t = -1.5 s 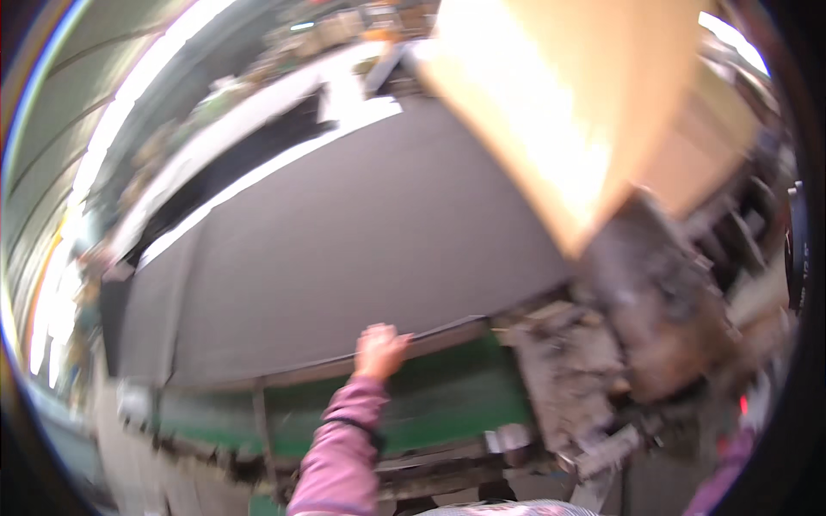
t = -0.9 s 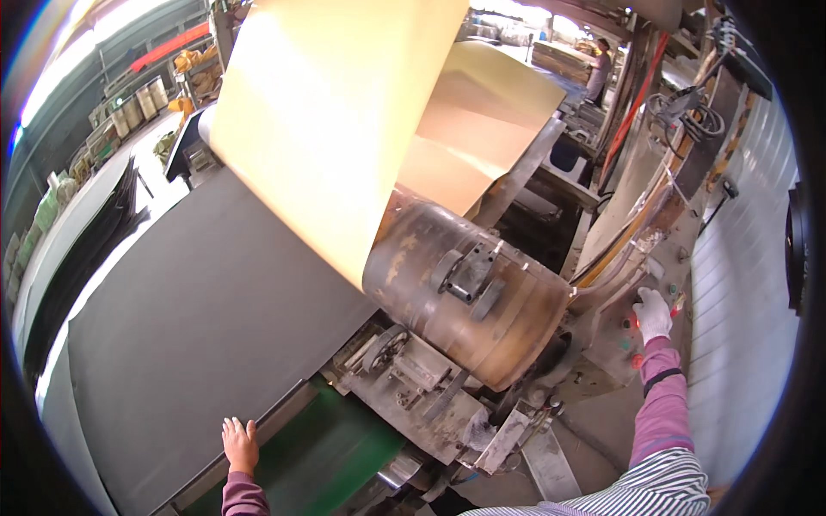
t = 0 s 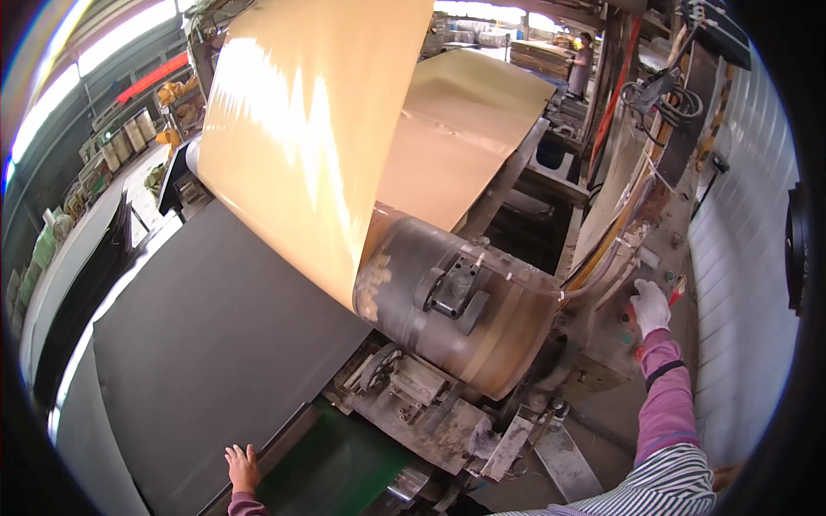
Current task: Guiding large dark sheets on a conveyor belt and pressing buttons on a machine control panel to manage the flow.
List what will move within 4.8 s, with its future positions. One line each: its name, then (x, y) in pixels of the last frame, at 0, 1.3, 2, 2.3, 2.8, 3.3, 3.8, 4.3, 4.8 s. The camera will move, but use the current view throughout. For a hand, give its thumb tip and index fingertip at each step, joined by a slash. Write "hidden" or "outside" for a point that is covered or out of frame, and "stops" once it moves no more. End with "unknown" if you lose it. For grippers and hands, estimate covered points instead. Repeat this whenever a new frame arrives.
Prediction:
large dark sheet: (219, 348) (238, 328) (289, 266) (289, 266) (289, 266) hidden hidden hidden hidden
large dark sheet: (88, 445) (88, 445) (132, 419) (145, 398) (171, 371) (200, 341) (209, 323) (204, 329) (160, 380)
left hand: (253, 450)/(242, 446) (300, 409)/(288, 400) outside outside (235, 487)/(230, 477) (242, 473)/(241, 456) (236, 465)/(240, 445) (215, 483)/(214, 466) (232, 466)/(230, 458)
right hand: (635, 298)/(638, 284) (592, 370)/(586, 353) (300, 387)/(295, 379) (308, 360)/(310, 356) (325, 353)/(328, 341) (332, 501)/(325, 488) (431, 508)/(423, 498) (438, 515)/(433, 505) (443, 505)/(429, 493)

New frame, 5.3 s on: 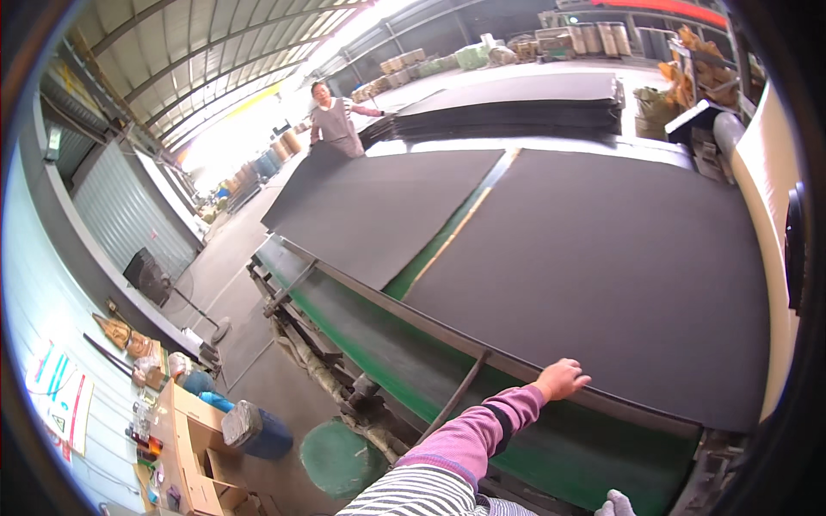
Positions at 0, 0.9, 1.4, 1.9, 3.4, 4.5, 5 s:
large dark sheet: (607, 271) (623, 280) (630, 268) (678, 259) (678, 259) hidden hidden
large dark sheet: (374, 206) (442, 237) (451, 245) (476, 245) (622, 299) (654, 280) (640, 286)
left hand: (586, 379)/(577, 377) (494, 319)/(490, 308) (476, 334)/(475, 313) (452, 330)/(444, 323) (549, 382)/(554, 369) (580, 371)/(595, 362) (613, 398)/(620, 388)
right hand: (607, 509)/(613, 495) (597, 382)/(600, 364) (535, 352)/(549, 330) (604, 394)/(618, 368) outside unknown

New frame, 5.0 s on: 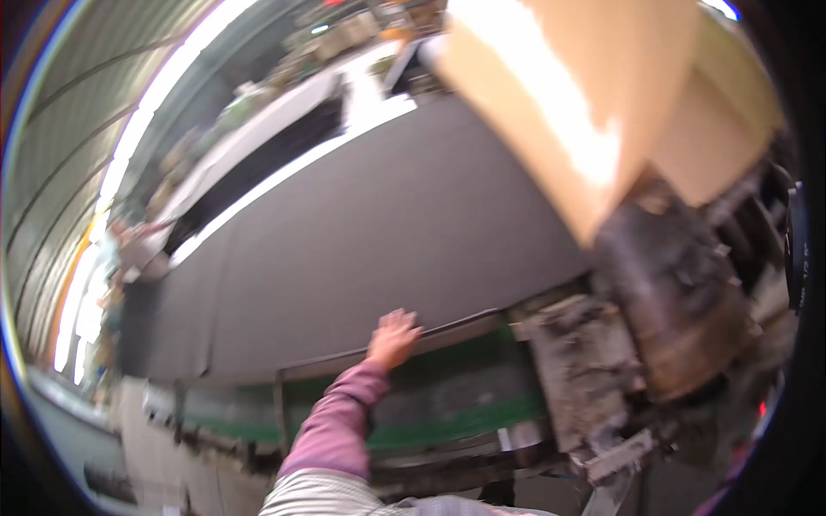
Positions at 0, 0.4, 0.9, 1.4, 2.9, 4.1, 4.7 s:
large dark sheet: (374, 239) (392, 236) (398, 221) (403, 237) (434, 180) hidden hidden
large dark sheet: (168, 316) (168, 316) (168, 316) (168, 316) (198, 307) (374, 257) (345, 268)
left hand: (414, 339)/(416, 327) (407, 343)/(412, 333) (374, 342)/(383, 327) (389, 336)/(379, 338) (273, 377)/(274, 379) (312, 370)/(312, 359) (323, 373)/(322, 363)

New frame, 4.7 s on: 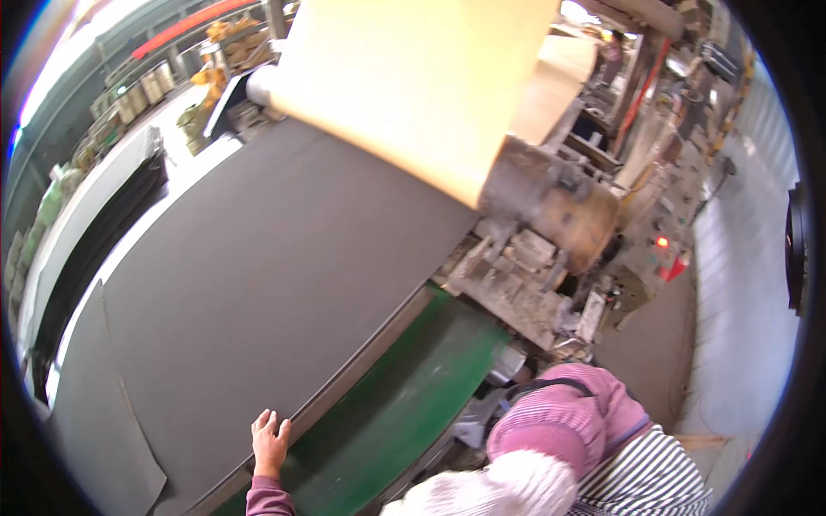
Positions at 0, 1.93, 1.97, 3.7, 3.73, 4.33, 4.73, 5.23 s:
large dark sheet: (271, 284) (227, 289) (227, 289) (227, 289) (227, 289) hidden hidden hidden
large dark sheet: (93, 419) (114, 408) (113, 402) (283, 261) (283, 260) (320, 228) (355, 208) (340, 206)
left hand: (284, 424)/(273, 416) (231, 467)/(203, 458) (234, 463)/(206, 455) (283, 429)/(274, 424) (287, 423)/(278, 419) (336, 357)/(334, 349) (333, 334)/(338, 310) (323, 337)/(323, 319)
right hand: outside (280, 400)/(267, 379) (271, 407)/(259, 386) (410, 319)/(402, 309) (410, 336)/(402, 325) (558, 357)/(556, 350) (653, 238)/(653, 234) (650, 228)/(650, 220)

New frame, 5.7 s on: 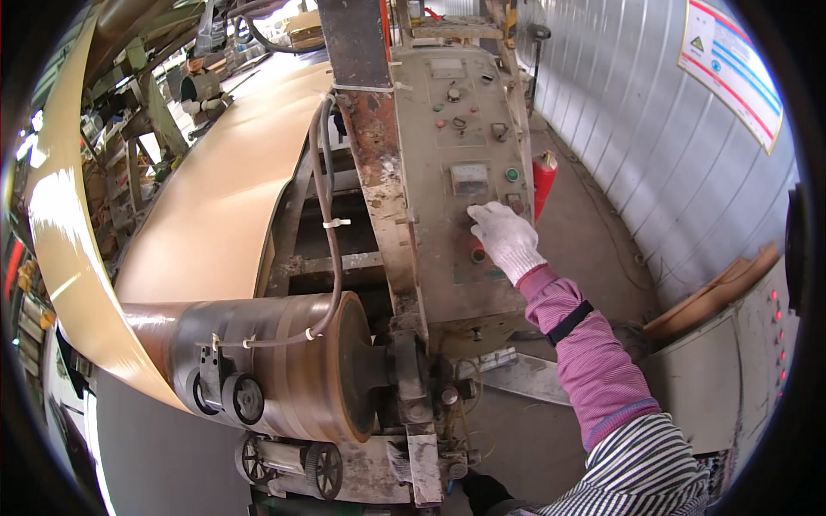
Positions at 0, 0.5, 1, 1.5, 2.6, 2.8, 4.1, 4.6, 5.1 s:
large dark sheet: (161, 458) (168, 473) (181, 509) (166, 497) (166, 497) hidden hidden hidden hidden
right hand: (479, 228)/(475, 213) (482, 230)/(481, 208) outside outside (266, 513)/(238, 490) (251, 497)/(233, 483) outside outside outside

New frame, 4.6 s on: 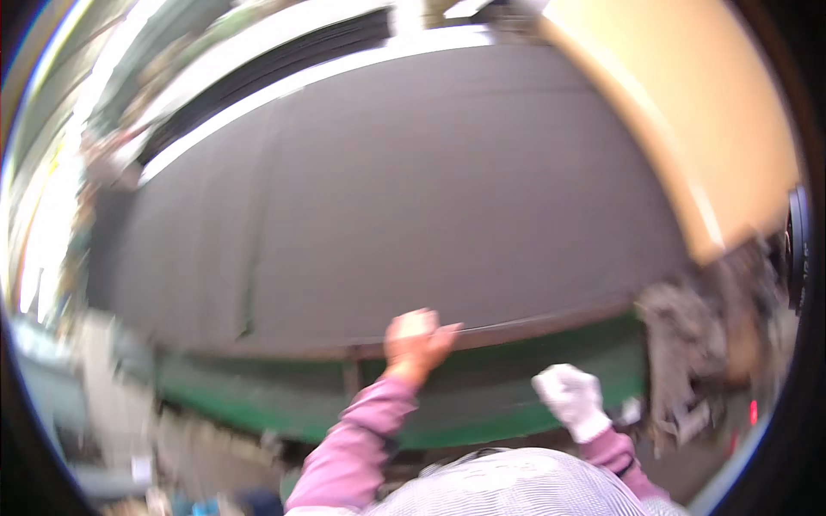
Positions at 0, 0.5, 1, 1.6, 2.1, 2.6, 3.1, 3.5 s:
large dark sheet: (452, 200) (443, 191) (486, 161) (549, 129) (549, 129) hidden hidden hidden
large dark sheet: (174, 239) (174, 239) (204, 244) (207, 245) (462, 172) (516, 185) (378, 204) (303, 276)
left hand: (454, 327)/(431, 323) (299, 314)/(281, 302) (256, 332)/(253, 336) (345, 333)/(329, 332) (321, 341)/(321, 329) (445, 339)/(438, 318) (342, 332)/(335, 342) (442, 317)/(420, 323)
right hand: (541, 381)/(544, 386) (454, 313)/(446, 285) (425, 321)/(422, 298) (553, 286)/(553, 253) (584, 269)/(589, 263) (586, 302)/(584, 290) (527, 371)/(527, 379) (485, 365)/(486, 373)

